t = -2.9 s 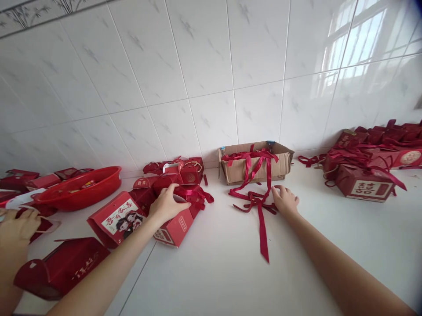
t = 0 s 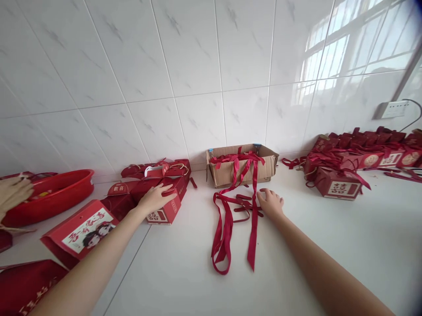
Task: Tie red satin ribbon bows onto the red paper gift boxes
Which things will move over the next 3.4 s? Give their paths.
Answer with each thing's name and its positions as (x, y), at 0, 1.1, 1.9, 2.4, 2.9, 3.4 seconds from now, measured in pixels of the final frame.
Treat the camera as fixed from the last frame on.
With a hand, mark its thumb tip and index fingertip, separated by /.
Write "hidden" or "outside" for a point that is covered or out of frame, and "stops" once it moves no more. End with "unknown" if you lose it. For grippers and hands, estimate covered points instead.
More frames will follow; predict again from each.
red gift box with double-happiness label: (164, 206) (192, 177) (199, 163) stops
red gift box with round gold emblem: (140, 191) (140, 191) (153, 194) (190, 181) (196, 186) (196, 186)
red gift box with gold emblem and cord handle: (119, 201) (119, 201) (119, 201) (119, 201) (119, 201) (128, 213)
left hand: (176, 193)/(172, 185) (197, 163)/(194, 162) (162, 191)/(151, 182) (200, 185)/(190, 177) (167, 177)/(158, 171) (144, 194)/(130, 191)

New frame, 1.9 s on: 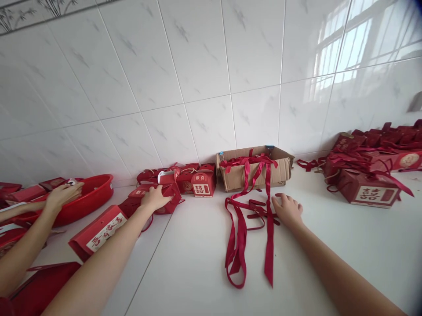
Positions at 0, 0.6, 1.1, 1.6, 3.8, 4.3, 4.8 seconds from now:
red gift box with round gold emblem: (166, 197) (202, 184) (208, 185) stops
red gift box with gold emblem and cord handle: (134, 204) (134, 204) (134, 204) (143, 216) (170, 215) (187, 206) (187, 206)
red gift box with heart tag: hidden (150, 193) (150, 193) (154, 196) (175, 189) (187, 188) (187, 188)
left hand: (175, 194)/(163, 186) (211, 189)/(201, 180) (179, 181)/(170, 175) (158, 197)/(145, 194) (182, 191)/(165, 188) (196, 184)/(176, 185) (209, 193)/(207, 187)

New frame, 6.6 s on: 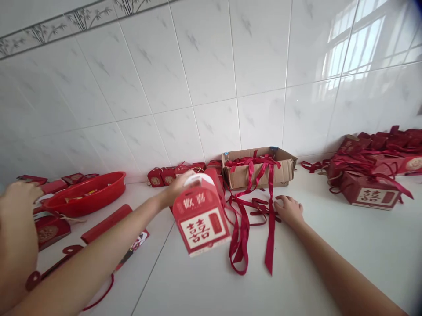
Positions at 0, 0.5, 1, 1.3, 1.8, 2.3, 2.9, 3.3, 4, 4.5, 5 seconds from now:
red gift box with double-happiness label and open flaps: hidden (202, 227) (212, 251) (221, 251) (222, 228) (229, 231) (237, 225) (237, 225) (236, 227) (239, 229) (240, 230)
red satin ribbon: (239, 235) (239, 235) (239, 235) (248, 253) (246, 234) (257, 214) (261, 183) (230, 198) (273, 216) (288, 237) (284, 243)
right hand: (277, 202)/(276, 199) (276, 201)/(275, 198) (245, 217)/(241, 217) (229, 219)/(229, 215) (240, 197)/(244, 199) (266, 179)/(265, 183) (261, 165)/(259, 162) (252, 175)/(252, 170) (361, 129)/(333, 137) (272, 188)/(281, 195) (269, 206)/(282, 211)

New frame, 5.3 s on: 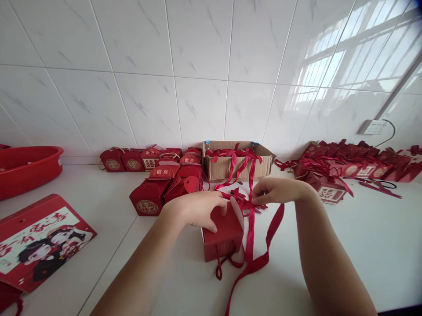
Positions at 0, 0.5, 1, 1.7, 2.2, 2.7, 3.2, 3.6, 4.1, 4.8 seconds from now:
red satin ribbon: (268, 243) (268, 244) (269, 244) (269, 244) (266, 242) (264, 242) (266, 242) (264, 242) (263, 242) (251, 240)
left hand: (215, 230)/(223, 219) (216, 231)/(224, 220) (219, 231)/(224, 219) (228, 211)/(236, 209) (229, 214)/(234, 214) (230, 217)/(237, 210) (234, 216)/(234, 210) (236, 203)/(237, 207) (235, 200)/(229, 210) (218, 178)/(212, 191)
right hand: (254, 204)/(265, 210) (258, 206)/(268, 212) (258, 206)/(268, 211) (259, 207)/(267, 211) (257, 204)/(267, 210) (251, 204)/(262, 210) (252, 202)/(263, 209) (249, 202)/(262, 207) (247, 202)/(260, 208) (232, 191)/(216, 187)

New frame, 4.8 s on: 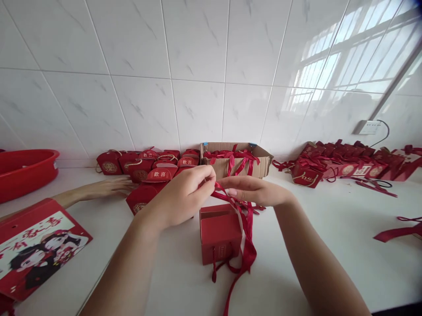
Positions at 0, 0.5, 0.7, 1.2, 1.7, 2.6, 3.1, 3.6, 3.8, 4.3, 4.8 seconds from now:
red satin ribbon: (248, 241) (243, 244) (241, 246) (239, 266) (239, 270) (241, 268) (241, 267) (240, 267) (239, 264) (238, 261) (196, 196)
left hand: (215, 180)/(209, 193) (206, 193)/(198, 204) (209, 217)/(205, 211) (212, 234)/(210, 228) (209, 240)/(204, 221) (208, 242)/(204, 220) (209, 236)/(209, 216) (209, 222)/(208, 190) (195, 205)/(195, 205) (195, 200)/(194, 206) (144, 145)/(150, 146)
right hand: (228, 193)/(213, 189) (233, 191)/(246, 207) (249, 182)/(245, 191) (234, 212)/(238, 218) (228, 208)/(231, 214) (222, 206)/(226, 212) (217, 209)/(218, 215) (213, 208)/(212, 212) (211, 208)/(210, 211) (210, 214)/(207, 206) (225, 217)/(223, 213)

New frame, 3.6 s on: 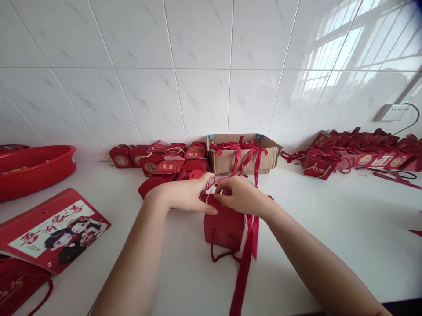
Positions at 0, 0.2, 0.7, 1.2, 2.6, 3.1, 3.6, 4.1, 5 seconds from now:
red gift box with double-happiness label and open flaps: (224, 224) (223, 223) (224, 221) (225, 221) (228, 219) (222, 219) (222, 219) (222, 219) (218, 237)
red satin ribbon: (247, 253) (245, 251) (245, 248) (203, 185) (201, 190) (198, 196) (218, 198) (227, 201) (219, 213)
left hand: (216, 211)/(214, 180) (202, 194)/(201, 195) (201, 190)/(201, 196) (149, 135)/(154, 134) (143, 129)/(148, 134) (126, 130)/(137, 133) (156, 142)/(150, 131) (175, 143)/(174, 136) (173, 141)/(170, 131)
right hand: (220, 198)/(218, 201) (218, 198)/(216, 201) (216, 204)/(214, 196) (231, 207)/(230, 203) (254, 213)/(258, 208) (256, 191)/(252, 190) (261, 165)/(261, 173) (273, 144)/(275, 154) (278, 139)/(271, 146)

